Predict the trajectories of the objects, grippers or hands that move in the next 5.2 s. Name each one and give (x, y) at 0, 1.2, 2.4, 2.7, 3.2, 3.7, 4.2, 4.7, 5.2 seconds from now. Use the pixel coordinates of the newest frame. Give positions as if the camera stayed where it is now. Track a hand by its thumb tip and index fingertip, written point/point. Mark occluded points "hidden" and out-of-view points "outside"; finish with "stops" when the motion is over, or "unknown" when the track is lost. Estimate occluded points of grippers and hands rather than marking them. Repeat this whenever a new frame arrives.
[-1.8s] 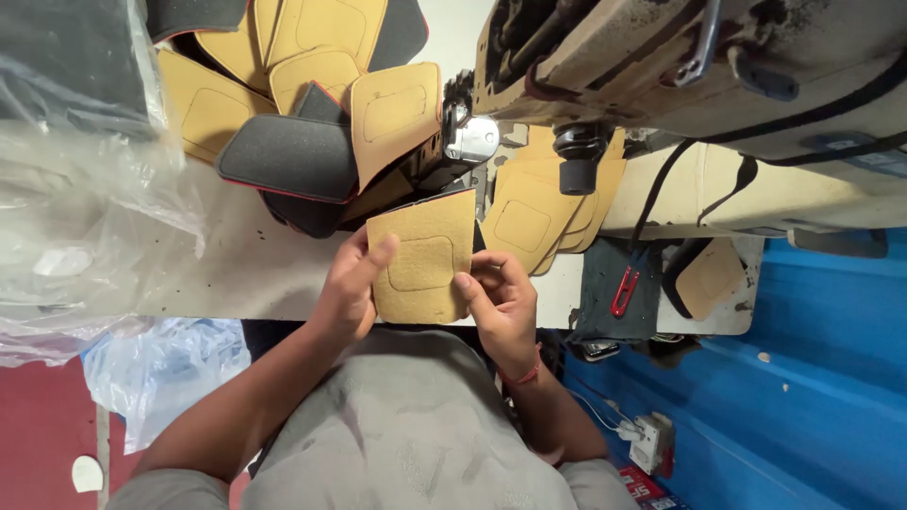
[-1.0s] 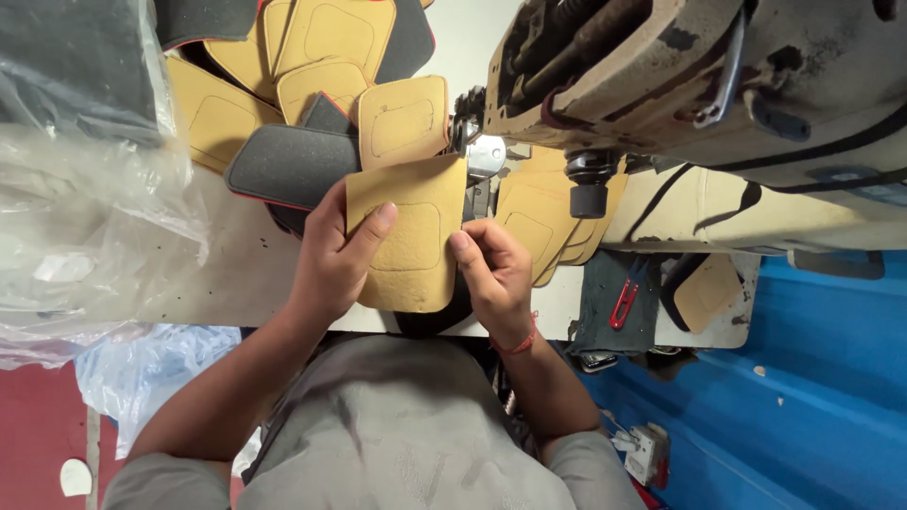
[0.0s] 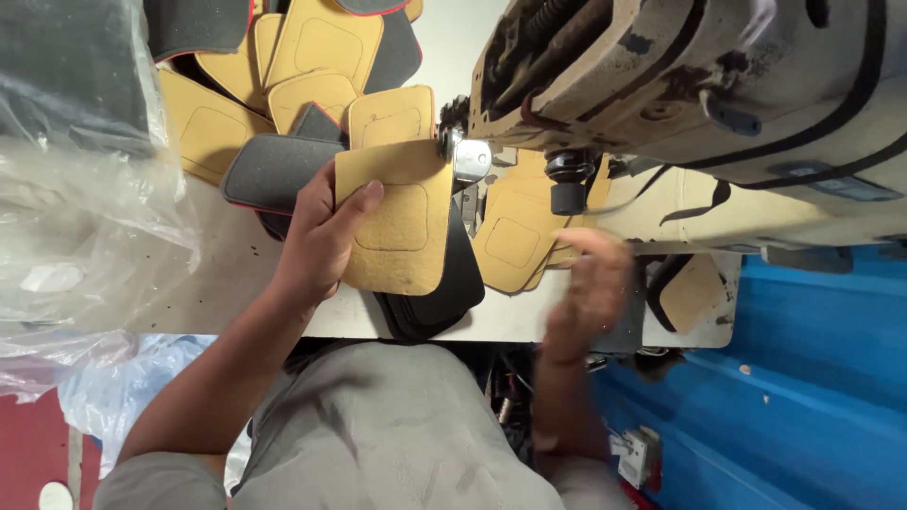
yellow pad with black backing: (395, 217) (396, 161) (363, 152) (365, 149) (366, 162) (367, 161) (363, 136) (362, 145) (382, 177)
left hand: (375, 187)/(387, 160) (389, 199)/(397, 171) (382, 190)/(381, 179) (388, 192)/(393, 195) (403, 201)/(401, 206) (412, 212)/(404, 211) (413, 184)/(405, 179) (382, 181)/(416, 215) (413, 215)/(457, 225)
right hand: (585, 255)/(569, 237) (444, 235)/(423, 239) (422, 270)/(420, 273) (417, 273)/(418, 274) (413, 272)/(414, 272) (410, 275)/(412, 273) (406, 277)/(410, 275) (408, 275)/(414, 273) (412, 284)/(417, 261)

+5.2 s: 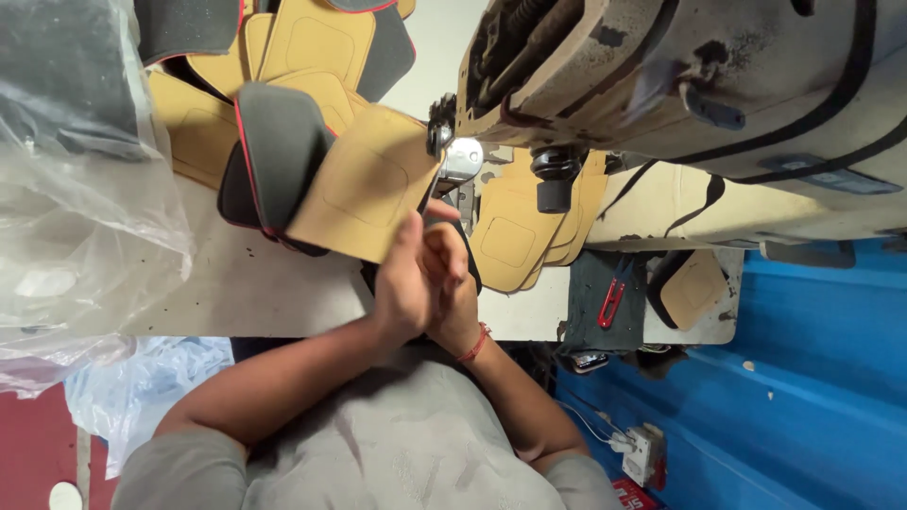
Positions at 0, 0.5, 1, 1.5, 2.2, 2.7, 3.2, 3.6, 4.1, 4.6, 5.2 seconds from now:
yellow pad with black backing: (368, 181) (380, 186) (390, 202) (387, 147) (375, 89) (386, 70) (391, 76) (391, 83) (392, 122) stops
black fabric piece: (437, 240) (437, 240) (437, 240) (437, 240) (437, 240) (437, 240) (437, 240) (437, 240) (437, 240) (437, 240) (430, 266)
grey pad with red trim: hidden hidden hidden hidden hidden hidden hidden hidden (301, 136) (297, 110) (297, 110)
left hand: (401, 219)/(446, 228) (373, 202)/(350, 144) (386, 240)/(370, 213) (394, 188)/(371, 154) (394, 135)/(367, 98) (401, 126)/(371, 64) (404, 136)/(377, 57) (412, 145)/(366, 63) (366, 220)/(313, 125) (359, 224)/(343, 189) (417, 287)/(405, 227)
right hand: (404, 288)/(409, 265) (417, 268)/(405, 257) (436, 261)/(422, 268) (460, 221)/(449, 228) (717, 249)/(763, 246) (701, 246)/(742, 238) (695, 243)/(740, 239) (742, 237)/(765, 230) (731, 236)/(772, 232) (549, 253)/(582, 236) (499, 254)/(540, 232)

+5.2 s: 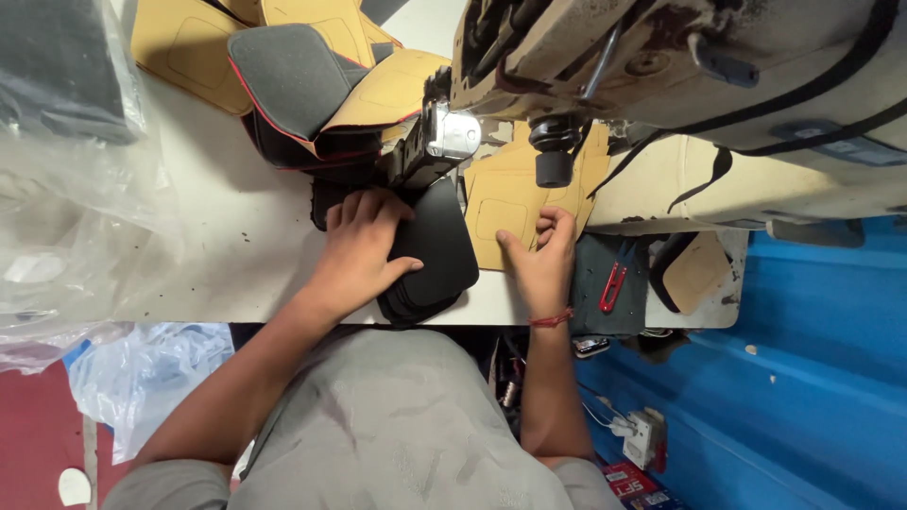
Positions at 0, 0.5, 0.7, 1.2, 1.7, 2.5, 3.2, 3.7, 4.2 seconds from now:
yellow fabric piece: (505, 218) (512, 227) (507, 249) (437, 279) (393, 270) (383, 264) (375, 221) (373, 194) (376, 193)
black fabric piece: (429, 244) (419, 240) (405, 239) (365, 254) (375, 224) hidden hidden hidden hidden
left hand: (416, 267)/(404, 206) (411, 266)/(424, 221) (386, 246)/(384, 219) (352, 242)/(359, 229) (375, 239)/(392, 217) (369, 247)/(383, 226) (366, 210)/(386, 190) (366, 178)/(377, 156) (367, 173)/(379, 155)
right hand: (500, 235)/(541, 211) (510, 237)/(518, 228) (530, 247)/(523, 223) (468, 271)/(456, 259) (443, 278)/(445, 268) (432, 268)/(432, 258) (443, 227)/(437, 227) (534, 219)/(542, 212) (703, 227)/(755, 219)

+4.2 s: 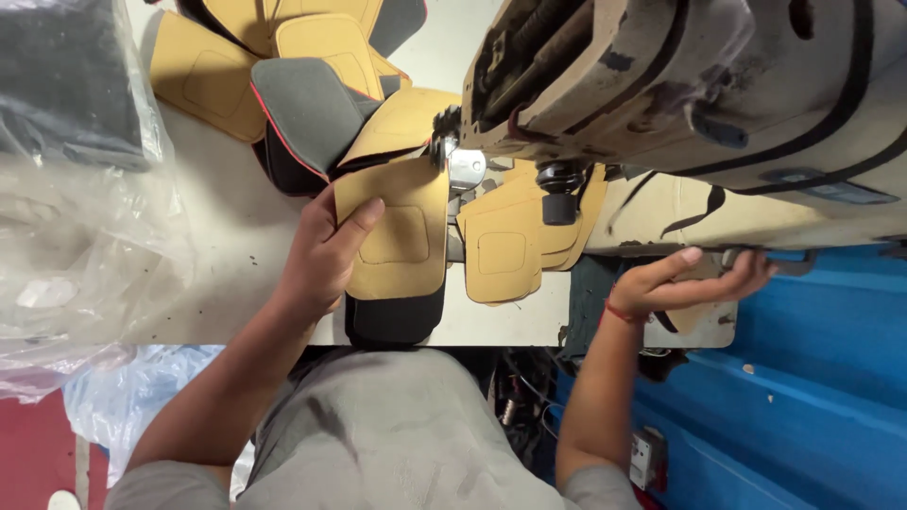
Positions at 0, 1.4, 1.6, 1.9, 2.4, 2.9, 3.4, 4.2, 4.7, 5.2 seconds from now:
yellow fabric piece: (393, 229) (390, 190) (391, 167) (390, 144) (369, 115) (361, 158) (368, 178) (360, 154) (359, 184) (375, 172)
left hand: (379, 202)/(390, 183) (382, 232)/(390, 186) (386, 202)/(396, 179) (387, 181)/(397, 160) (386, 152)/(390, 147) (365, 188)/(378, 179) (379, 198)/(388, 200) (367, 174)/(399, 181) (415, 337)/(416, 324) (347, 181)/(308, 130)
right hand: (699, 255)/(750, 248) (438, 252)/(425, 258) (439, 232)/(427, 241) (444, 212)/(428, 225) (409, 286)/(402, 292) (409, 287)/(404, 293) (400, 295)/(395, 295) (402, 300)/(406, 301) (433, 274)/(419, 272) (390, 258)/(382, 241)

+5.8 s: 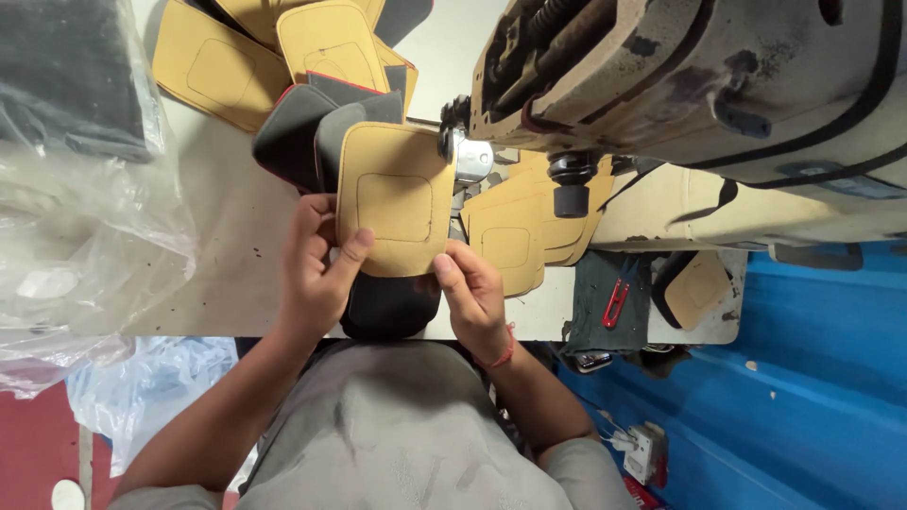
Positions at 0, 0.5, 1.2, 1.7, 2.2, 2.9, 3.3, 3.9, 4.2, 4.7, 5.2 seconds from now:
yellow fabric piece: (394, 200) (395, 179) (393, 95) (397, 74) (381, 108) stops
yellow fabric piece: (505, 245) (505, 245) (505, 245) (505, 245) (510, 244) (513, 272) (423, 284) (409, 274) (406, 273) (403, 269) (394, 233)
black fabric piece: (391, 302) (391, 302) (391, 302) (391, 302) (412, 269) (413, 291) (425, 229) hidden hidden hidden hidden
left hand: (365, 233)/(352, 213) (384, 231)/(354, 184) (386, 147)/(358, 99) (393, 119)/(341, 52) (404, 271)/(399, 239) (402, 279)/(392, 272) (387, 239)/(408, 236) (388, 252)/(399, 224) (388, 252)/(397, 230) (384, 246)/(395, 231) (383, 201)/(384, 182)
right hand: (443, 259)/(418, 257) (450, 239)/(430, 247) (759, 247)/(780, 232) (740, 231)/(760, 214) (502, 257)/(542, 227) (524, 273)/(521, 260) (453, 295)/(452, 282) (447, 291)/(454, 269) (448, 290)/(459, 268) (452, 282)/(463, 261) (449, 239)/(445, 232)

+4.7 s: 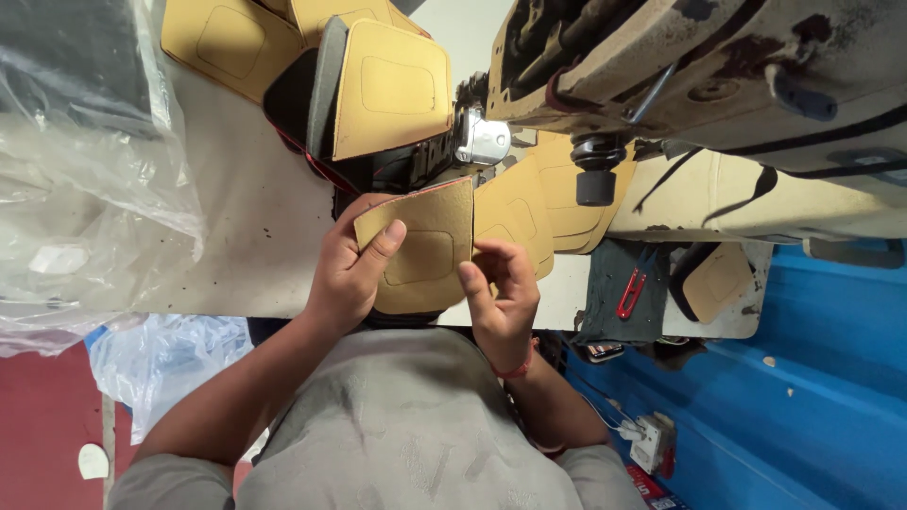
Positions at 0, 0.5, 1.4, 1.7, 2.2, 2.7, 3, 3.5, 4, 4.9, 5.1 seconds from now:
yellow fabric piece: (417, 251) (409, 214) (407, 194) (400, 196) (406, 180) (406, 130) (407, 104) (400, 64) (371, 106) (376, 128) (371, 114)
left hand: (397, 227)/(408, 212) (396, 180)/(398, 160) (395, 153)/(400, 137) (392, 238)/(382, 182) (392, 220)/(397, 212) (400, 181)/(406, 173) (405, 156)/(411, 156) (401, 113)/(410, 115) (386, 158)/(387, 139) (383, 139)/(391, 135) (382, 127)/(387, 120)
right hand: (466, 266)/(477, 245) (464, 221)/(460, 215) (488, 263)/(491, 223) (445, 269)/(440, 252) (446, 257)/(430, 252) (448, 211)/(433, 217) (451, 192)/(437, 203) (450, 199)/(435, 201) (445, 256)/(430, 260) (438, 258)/(426, 263) (435, 260)/(423, 265)

